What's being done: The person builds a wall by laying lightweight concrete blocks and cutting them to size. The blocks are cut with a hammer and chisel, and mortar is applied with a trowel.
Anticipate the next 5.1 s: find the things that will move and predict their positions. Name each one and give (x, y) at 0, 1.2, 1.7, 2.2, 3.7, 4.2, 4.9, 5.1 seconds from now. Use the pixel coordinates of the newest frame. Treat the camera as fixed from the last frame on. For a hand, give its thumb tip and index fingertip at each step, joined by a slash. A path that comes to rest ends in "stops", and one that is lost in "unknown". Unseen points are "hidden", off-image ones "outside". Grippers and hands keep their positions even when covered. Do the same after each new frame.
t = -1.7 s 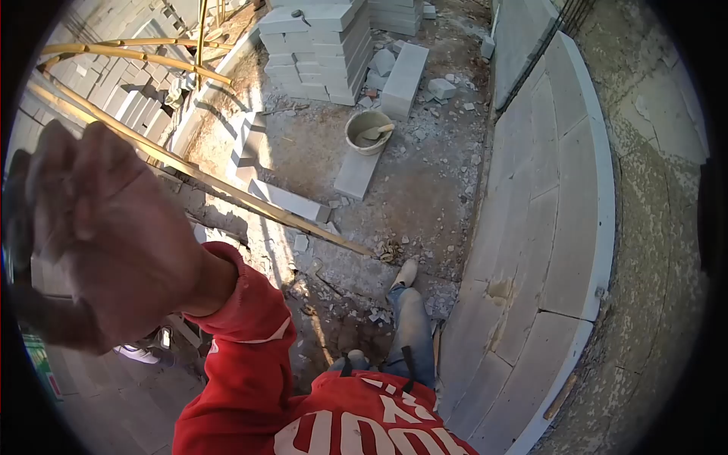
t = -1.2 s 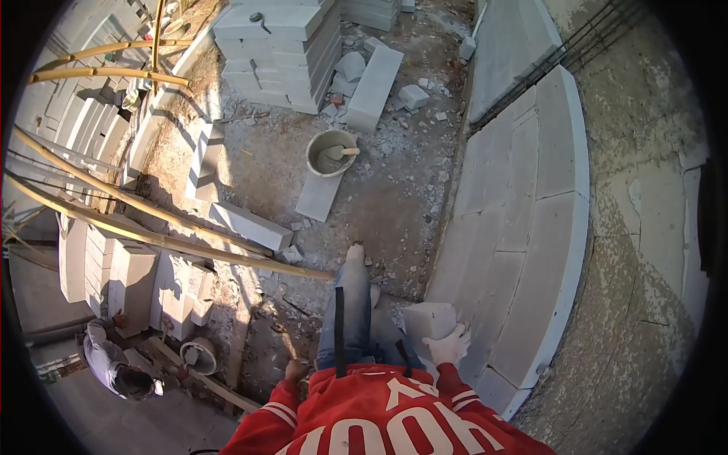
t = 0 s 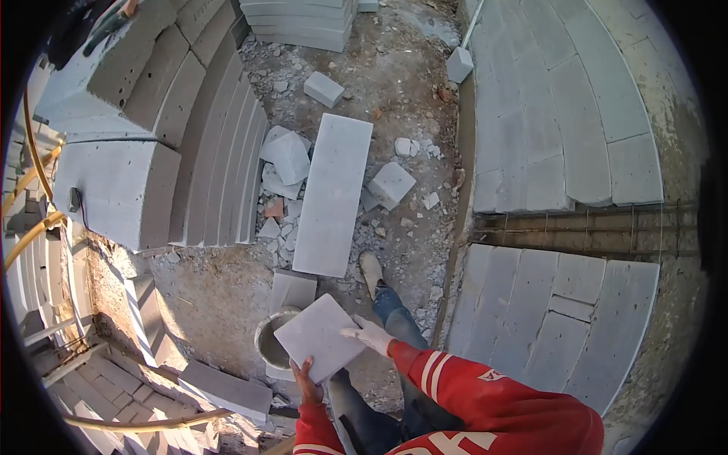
small square concrete block: (321, 338) (323, 225) (326, 227) (327, 226) (316, 263) (332, 254) (334, 259) (327, 252)
left hand: (309, 360)/(297, 348) (332, 285)/(326, 283) (322, 273)/(310, 274) (329, 236)/(309, 254) (326, 269)/(308, 290) (335, 271)/(315, 276) (350, 268)/(351, 273) (342, 270)/(318, 277)
right hand: (340, 331)/(350, 317) (348, 220)/(361, 192) (333, 223)/(343, 190) (341, 227)/(341, 198) (350, 205)/(365, 205) (351, 234)/(357, 226) (332, 236)/(323, 215) (351, 243)/(346, 225)

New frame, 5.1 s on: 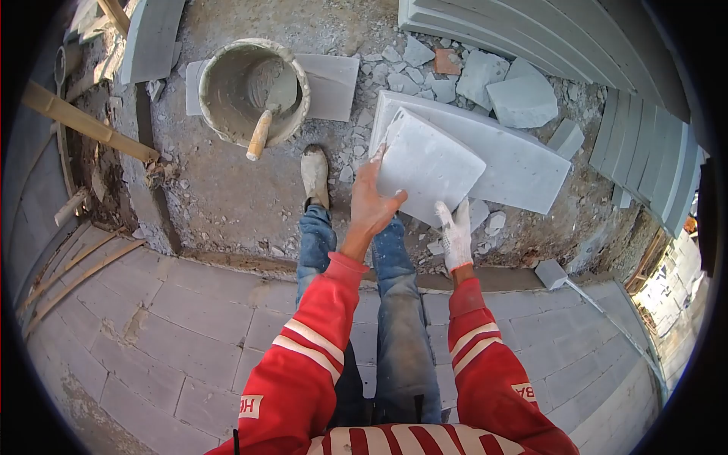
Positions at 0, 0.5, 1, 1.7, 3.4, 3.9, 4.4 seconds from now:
small square concrete block: (428, 168) (432, 150) (449, 157) (448, 157) (426, 147) stops
left hand: (398, 190)/(381, 147) (432, 186)/(393, 155) (429, 189)/(394, 135) (426, 185)/(397, 130) unknown
right hand: (438, 203)/(455, 187) (469, 159)/(496, 145) (458, 186)/(474, 174) (455, 185)/(484, 176) (493, 289)/(509, 263) unknown

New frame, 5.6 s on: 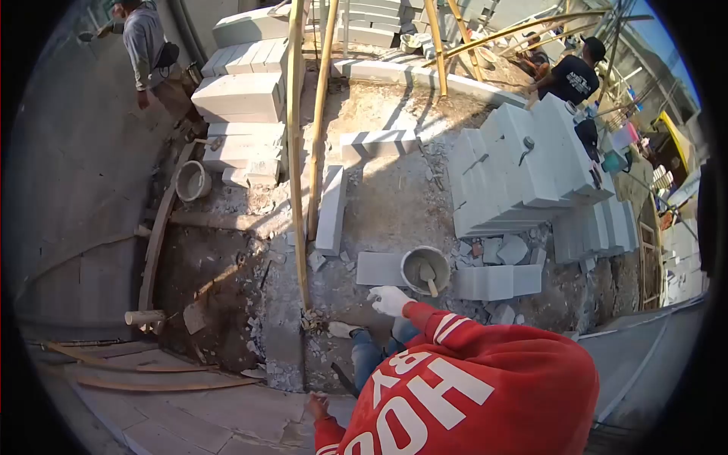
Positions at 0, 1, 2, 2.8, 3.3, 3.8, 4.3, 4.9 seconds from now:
long rusty cutting blade: (432, 168) (432, 168) (432, 168) (432, 168) (432, 168) (427, 166) (461, 228) (485, 350)
left hand: (304, 389)/(315, 394) (449, 303)/(454, 319) (386, 314)/(380, 313) (438, 255)/(429, 234) (434, 202)/(428, 195) (435, 195)/(430, 191) (435, 244)/(433, 235) (448, 297)/(443, 288)
right hand: (373, 306)/(370, 298) (459, 318)/(453, 315) (471, 364)/(469, 361) (479, 223)/(476, 224) (434, 193)/(439, 193) (427, 183)/(434, 184) (468, 263)/(469, 266) (465, 376)/(463, 380)

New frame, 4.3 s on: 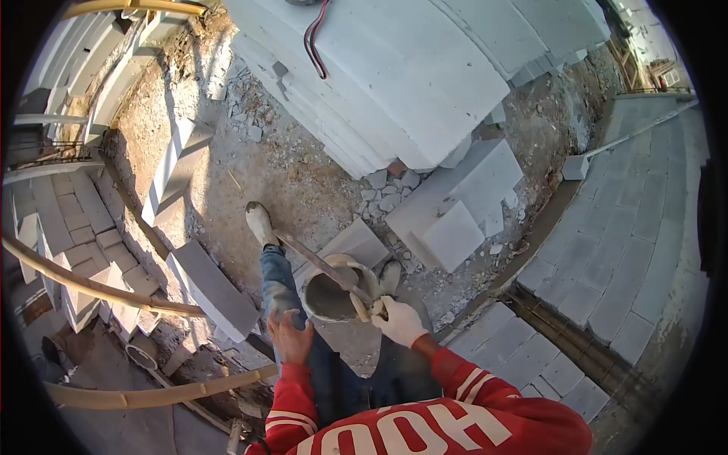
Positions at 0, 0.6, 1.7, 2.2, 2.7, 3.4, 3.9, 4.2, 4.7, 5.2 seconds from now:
long rusty cutting blade: (324, 268) (473, 347) (495, 234) (471, 235) (461, 236) (483, 250) (483, 249) (482, 250) (487, 242) (486, 238)
left hand: (309, 320)/(297, 310) (377, 366)/(364, 357) (468, 228)/(453, 212) (470, 226)/(454, 204) (462, 232)/(447, 212) (447, 252)/(414, 252) stops
right hand: (372, 317)/(381, 306) (462, 380)/(462, 384) (506, 275)/(509, 273) (488, 264)/(488, 260) (481, 269)/(482, 266) (487, 263)/(489, 262) (487, 264)/(490, 264) (486, 261)/(488, 261) (488, 253)/(490, 250) (486, 251)/(487, 248)

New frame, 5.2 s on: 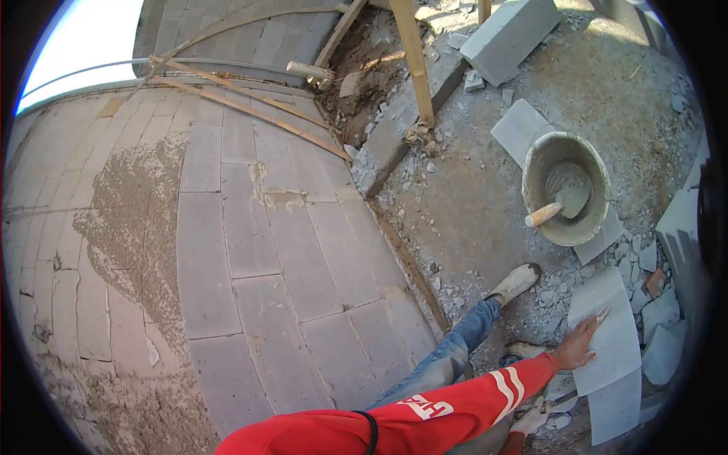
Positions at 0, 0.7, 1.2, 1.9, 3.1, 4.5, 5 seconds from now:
small square concrete block: (605, 341) (588, 330) (589, 332) (601, 350) (596, 330) stops
long rusty cutting blade: (562, 399) (590, 372) (581, 379) (565, 399) (598, 364) (612, 362) (608, 382)
left hand: (592, 359)/(604, 309) (610, 351)/(610, 316) (610, 355)/(609, 317) (613, 361)/(612, 309) (613, 372)/(634, 355) (612, 367)/(634, 351) (612, 365)/(634, 351)
right hand: (543, 397)/(545, 397) (546, 396)/(548, 396) (544, 395)/(545, 395) (545, 398)/(546, 399) (562, 388)/(564, 390) (562, 388)/(561, 391) (566, 394)/(563, 397)

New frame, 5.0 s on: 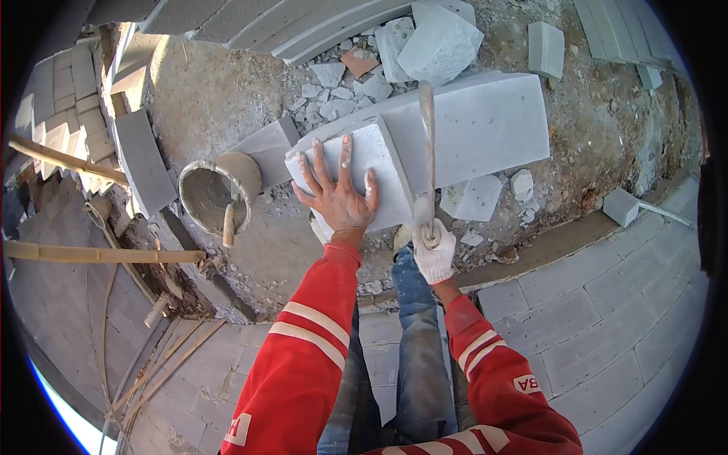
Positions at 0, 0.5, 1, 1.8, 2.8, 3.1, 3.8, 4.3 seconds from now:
small square concrete block: (350, 180) (352, 178) (385, 178) (216, 120) (228, 110) stops
long concrete block: (430, 134) (430, 134) (430, 134) (430, 134) (430, 134) (430, 134) (413, 144) (401, 133)
long rusty cutting blade: (429, 154) (451, 164) (456, 122) (362, 240) (417, 259) (506, 196) (557, 90) (605, 112)
left hand: (367, 172)/(348, 140) (369, 171)/(348, 138) (335, 179)/(297, 161) (172, 137)/(153, 132) (281, 126)/(262, 96) (291, 166)/(311, 167) (284, 145)/(309, 139) (239, 160)/(256, 144)
right hand: (412, 228)/(420, 229) (426, 250)/(433, 244) (407, 209)/(416, 205) (318, 323)/(326, 325) (357, 324)/(362, 326) (425, 238)/(437, 229) (538, 108)/(542, 113) (564, 124)/(562, 122)

